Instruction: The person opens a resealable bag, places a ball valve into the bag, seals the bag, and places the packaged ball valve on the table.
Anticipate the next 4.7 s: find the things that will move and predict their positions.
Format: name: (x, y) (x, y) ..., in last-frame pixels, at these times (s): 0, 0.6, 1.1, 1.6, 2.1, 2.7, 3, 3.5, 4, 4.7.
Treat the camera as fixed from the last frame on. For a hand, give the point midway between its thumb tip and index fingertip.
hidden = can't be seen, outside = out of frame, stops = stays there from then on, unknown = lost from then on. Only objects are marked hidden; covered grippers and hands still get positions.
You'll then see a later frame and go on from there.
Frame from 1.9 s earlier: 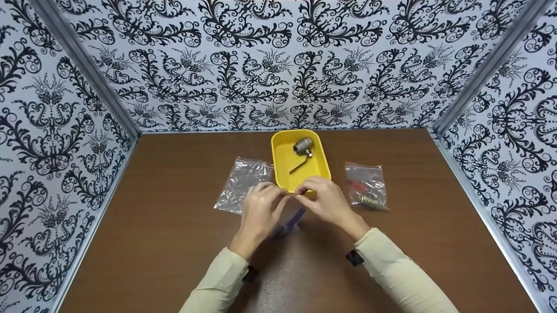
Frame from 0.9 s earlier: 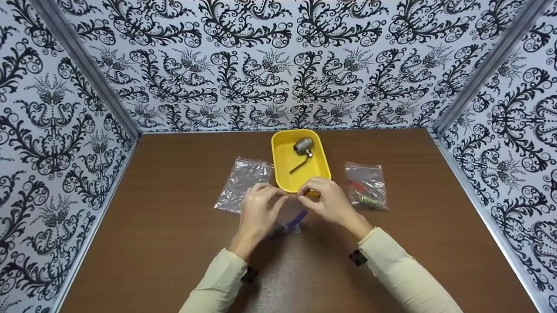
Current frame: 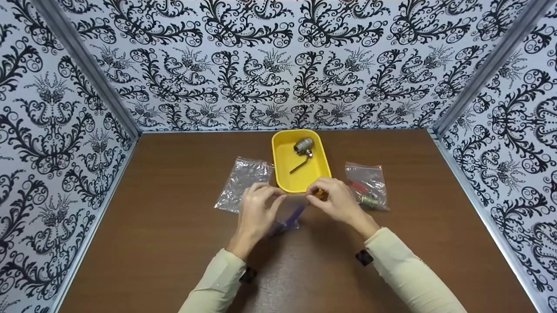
left hand: (286, 198) (287, 197) (284, 196) (277, 194) (297, 192) (298, 191) (294, 190) (287, 190) (281, 190) (271, 190)

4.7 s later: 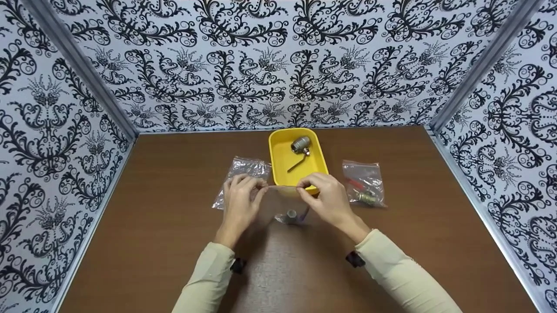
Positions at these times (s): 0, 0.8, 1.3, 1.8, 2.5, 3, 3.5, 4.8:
clear zip bag with blue-handled valve: (288, 206) (287, 204) (285, 205) (285, 206) (295, 209) (312, 206) (357, 186) (407, 182)
left hand: (268, 189) (256, 190) (257, 192) (257, 191) (266, 197) (265, 201) (254, 209) (246, 214)
right hand: (300, 190) (304, 188) (306, 186) (305, 208) (321, 201) (335, 199) (379, 183) (435, 178)

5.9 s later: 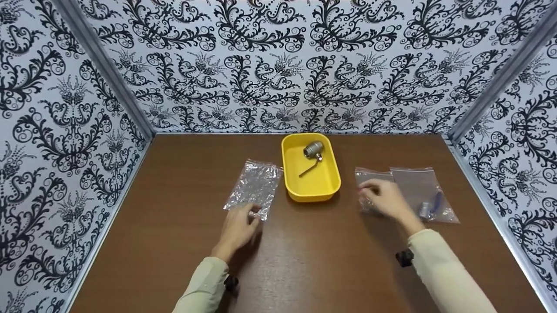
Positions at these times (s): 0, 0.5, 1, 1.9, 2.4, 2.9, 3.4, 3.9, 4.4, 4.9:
clear resealable bag: (254, 189) (254, 189) (250, 190) (245, 197) (254, 215) (263, 214) (272, 202) (277, 203) stops
left hand: (261, 215) (275, 201) (282, 193) (277, 201) (280, 210) (290, 225) (301, 217) (303, 221) stops
right hand: (363, 191) (323, 218) (312, 222) (307, 223) (293, 214) (292, 221) (301, 217) (304, 226) stops

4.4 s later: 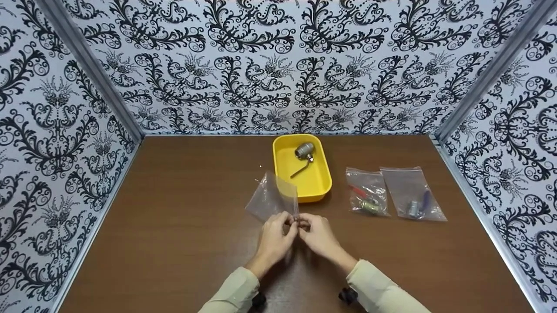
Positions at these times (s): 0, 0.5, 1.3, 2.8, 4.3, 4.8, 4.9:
clear resealable bag: (272, 200) (271, 203) (270, 211) (281, 213) (258, 219) stops
metal ball valve with black handle: (305, 155) (305, 155) (305, 155) (305, 155) (305, 155) (292, 162) (290, 163)
left hand: (295, 227) (297, 224) (297, 230) (283, 210) (274, 209) stops
right hand: (297, 226) (298, 226) (304, 213) (302, 207) (295, 176) (306, 186) (307, 186)

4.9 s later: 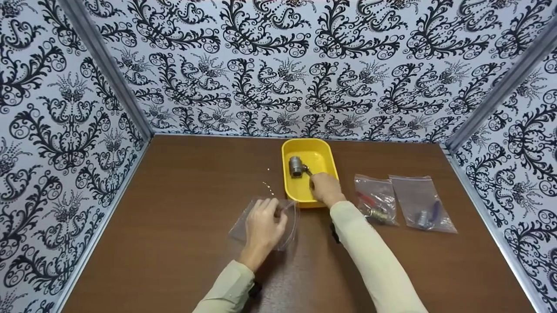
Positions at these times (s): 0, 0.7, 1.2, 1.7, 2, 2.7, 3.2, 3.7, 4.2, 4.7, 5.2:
clear resealable bag: (265, 223) (262, 221) (262, 220) (263, 216) (263, 216) (265, 216) (268, 218) (265, 214) (263, 210) (260, 213) (258, 217)
metal ball valve with black handle: (299, 168) (294, 173) (299, 180) (301, 178) (303, 177) (310, 188) (307, 204) (301, 217) (305, 212) (301, 215) (297, 219)
left hand: (281, 214) (279, 212) (280, 212) (281, 213) (281, 212) (283, 204) (289, 201) (291, 200) (295, 204) stops
right hand: (315, 191) (292, 175) (295, 183) (297, 183) (299, 180) (308, 192) (305, 208) (301, 222) (300, 216) (298, 223) (289, 230)

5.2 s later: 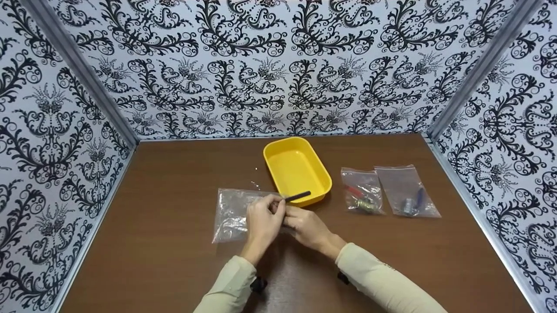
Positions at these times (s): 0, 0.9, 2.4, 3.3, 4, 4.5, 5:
clear resealable bag: (246, 216) (257, 221) (279, 226) (292, 222) (292, 224) (290, 222) (285, 220)
metal ball valve with black handle: (284, 214) (278, 218) (285, 237) (294, 235) (290, 232) (287, 229) (281, 228)
left hand: (284, 203) (275, 199) (261, 197) (270, 200) (279, 202) stops
right hand: (278, 226) (277, 228) (290, 220) (317, 201) (284, 204) stops

